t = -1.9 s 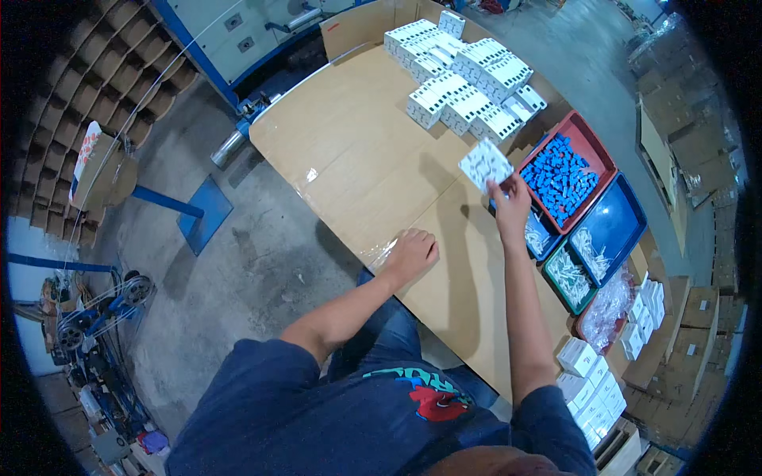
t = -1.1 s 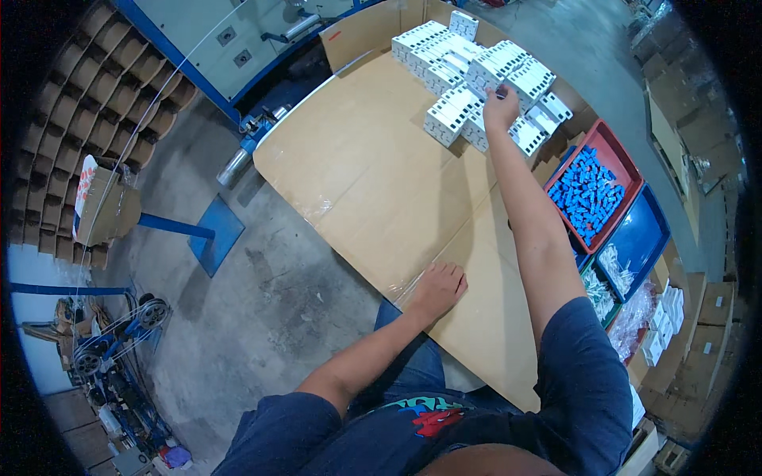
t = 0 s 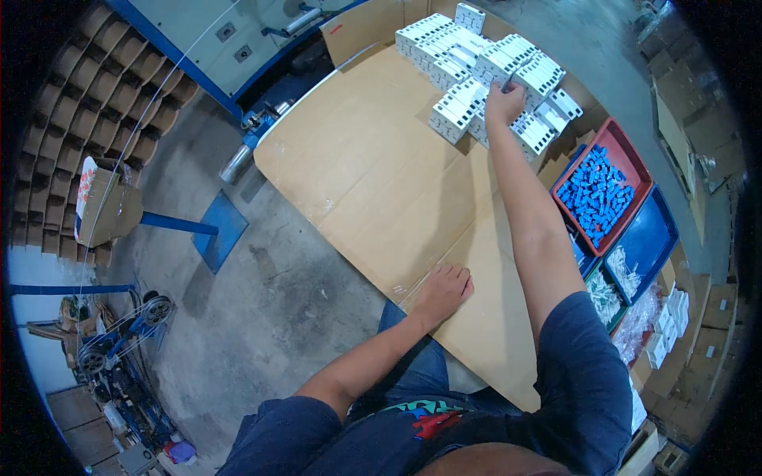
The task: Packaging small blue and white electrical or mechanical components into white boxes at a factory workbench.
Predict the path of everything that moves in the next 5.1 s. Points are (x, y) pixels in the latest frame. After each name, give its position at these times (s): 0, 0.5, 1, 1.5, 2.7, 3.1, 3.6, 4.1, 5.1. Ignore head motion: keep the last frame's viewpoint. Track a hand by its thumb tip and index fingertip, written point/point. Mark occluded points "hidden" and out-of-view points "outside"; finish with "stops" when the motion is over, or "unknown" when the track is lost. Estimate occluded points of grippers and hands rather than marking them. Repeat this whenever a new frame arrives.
left hand: (469, 280)/(463, 280) (469, 281)/(463, 280) (469, 280)/(463, 280) (469, 280)/(462, 279) (468, 280)/(462, 277) (467, 276)/(460, 277) (462, 268)/(454, 269) (463, 264)/(452, 266) (459, 259)/(443, 264)
right hand: (495, 81)/(507, 86) (495, 80)/(508, 86) (495, 81)/(508, 86) (494, 80)/(507, 85) (496, 136)/(500, 135) (508, 305)/(508, 302) (517, 332)/(517, 328) (514, 326)/(517, 322) (519, 325)/(521, 319)

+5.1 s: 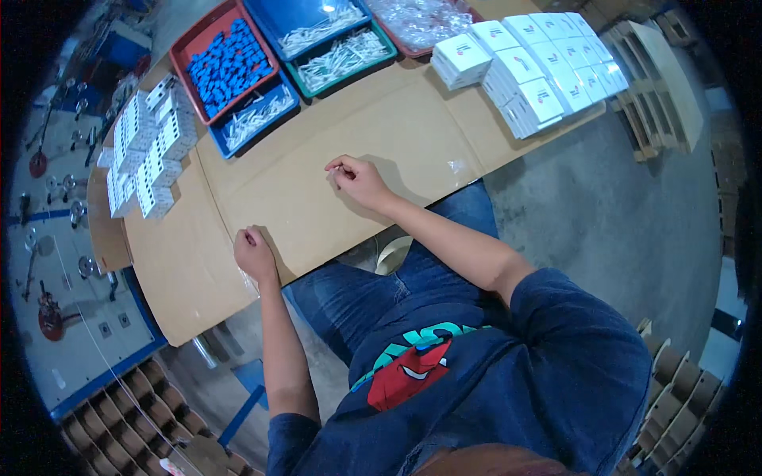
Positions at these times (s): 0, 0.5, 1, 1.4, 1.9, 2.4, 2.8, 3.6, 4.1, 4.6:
small white box with printed label: (462, 52) (462, 52) (460, 52) (461, 51) (462, 48) (399, 104) (339, 192) (333, 209) (345, 210) (347, 214)
left hand: (250, 225)/(254, 239) (250, 226)/(254, 238) (253, 224)/(257, 236) (259, 225)/(258, 229) (257, 227)/(260, 227) (337, 212)/(337, 205) (320, 201)/(345, 184) (306, 204)/(341, 189) (318, 204)/(363, 193) (322, 215)/(351, 197)
right hand: (334, 174)/(330, 170) (446, 78)/(452, 61) (455, 75)/(463, 54) (454, 70)/(463, 53) (458, 71)/(466, 52) (408, 124)/(407, 100) (360, 204)/(346, 187) (349, 230)/(331, 196) (358, 218)/(333, 198) (347, 223)/(335, 198)

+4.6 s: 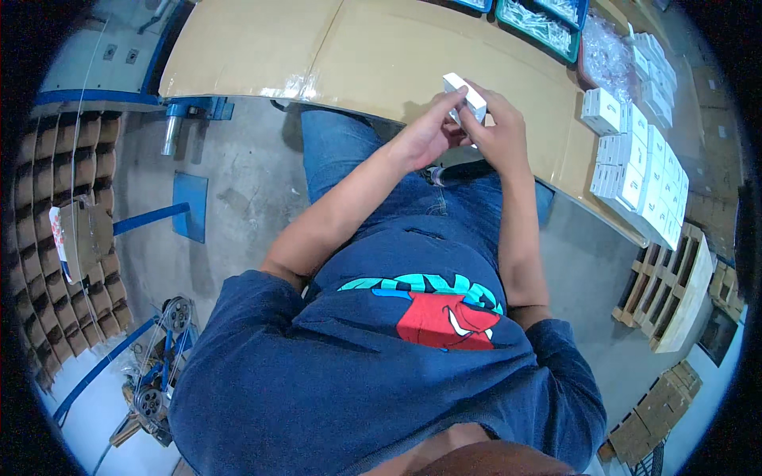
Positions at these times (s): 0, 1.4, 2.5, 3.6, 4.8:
small white box with printed label: (466, 101) (479, 88) stops
left hand: (450, 82)/(472, 97) (473, 78)/(490, 99) (477, 82)/(487, 96) (490, 104)/(462, 64) (475, 81)/(483, 84)
right hand: (459, 107)/(467, 83) (490, 97)/(477, 68) (498, 97)/(478, 71) (536, 99)/(504, 61) (485, 103)/(481, 70)

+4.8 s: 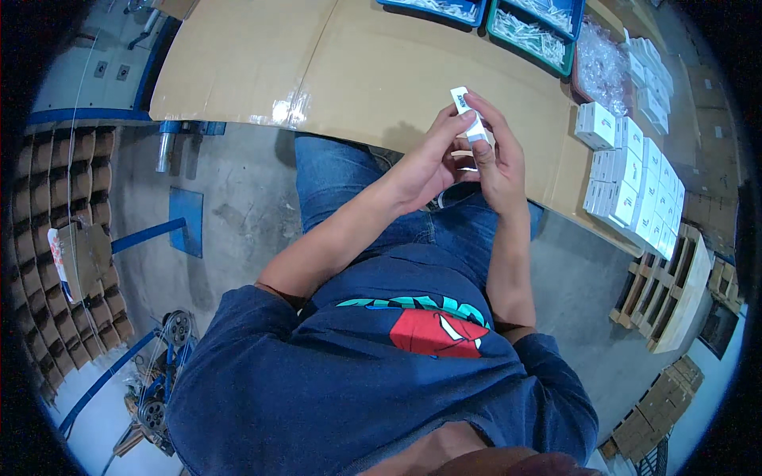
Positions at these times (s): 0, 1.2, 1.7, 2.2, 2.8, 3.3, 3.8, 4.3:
left hand: (462, 113)/(472, 111) (462, 120)/(452, 79) (464, 120)/(456, 78) (478, 126)/(461, 89) (483, 126)/(480, 102) stops
right hand: (472, 138)/(469, 100) (468, 148)/(458, 93) (475, 145)/(459, 103) (486, 143)/(471, 103) (496, 143)/(478, 105) stops

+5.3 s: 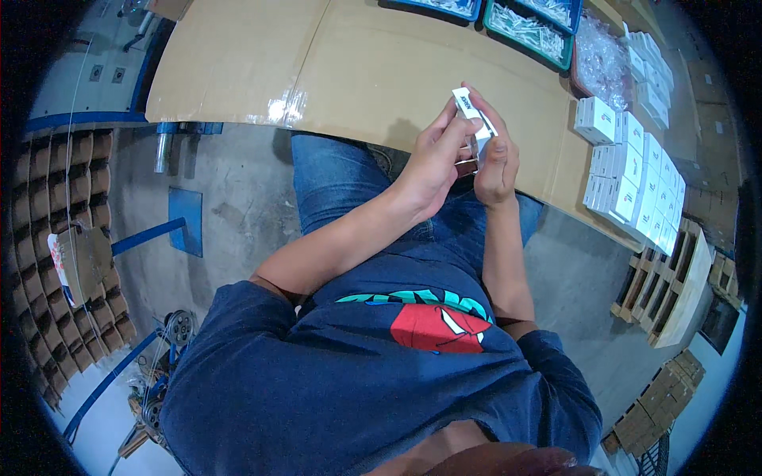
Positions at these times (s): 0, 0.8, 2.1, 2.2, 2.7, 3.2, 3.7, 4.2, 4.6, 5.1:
small white box with printed label: (474, 120) (478, 127) (461, 111) (463, 111) (462, 113) (463, 112) (464, 113) stops
left hand: (475, 120)/(477, 103) (488, 138)/(466, 107) (461, 106)/(473, 103) (461, 110)/(473, 106) (457, 113)/(476, 116) (458, 113)/(477, 119) (458, 114)/(478, 119) (459, 115)/(478, 119) (461, 119)/(475, 109) (464, 120)/(477, 109)
right hand: (503, 136)/(472, 97) (528, 146)/(478, 81) (462, 143)/(459, 91) (464, 142)/(460, 95) (467, 143)/(460, 100) (472, 139)/(462, 99) (475, 142)/(462, 101) (479, 143)/(463, 100) (484, 144)/(466, 101) (491, 144)/(469, 101)

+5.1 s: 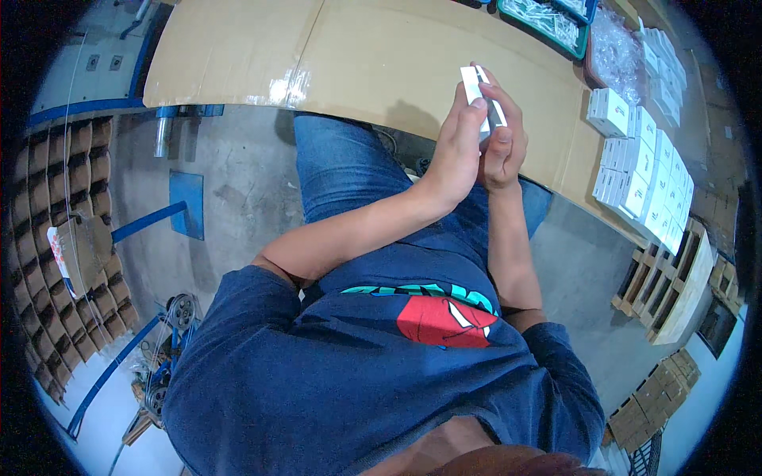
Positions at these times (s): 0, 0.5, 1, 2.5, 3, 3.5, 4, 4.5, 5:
small white box with printed label: (482, 101) (481, 98) (484, 101) (501, 103) (492, 101) (481, 97) (481, 105) (476, 103) (471, 97)
left hand: (477, 103)/(491, 93) (475, 99)/(488, 84) (505, 124)/(460, 57) (500, 101)/(510, 85) (499, 102)/(502, 85) (494, 108)/(479, 80) (486, 102)/(482, 91) (478, 99)/(466, 81) (441, 69)/(482, 87)
right hand: (507, 131)/(483, 84) (507, 136)/(480, 80) (541, 112)/(502, 67) (522, 131)/(506, 78) (541, 123)/(498, 72) (493, 118)/(488, 82) (499, 112)/(490, 85) (501, 110)/(486, 84) (484, 125)/(487, 86)

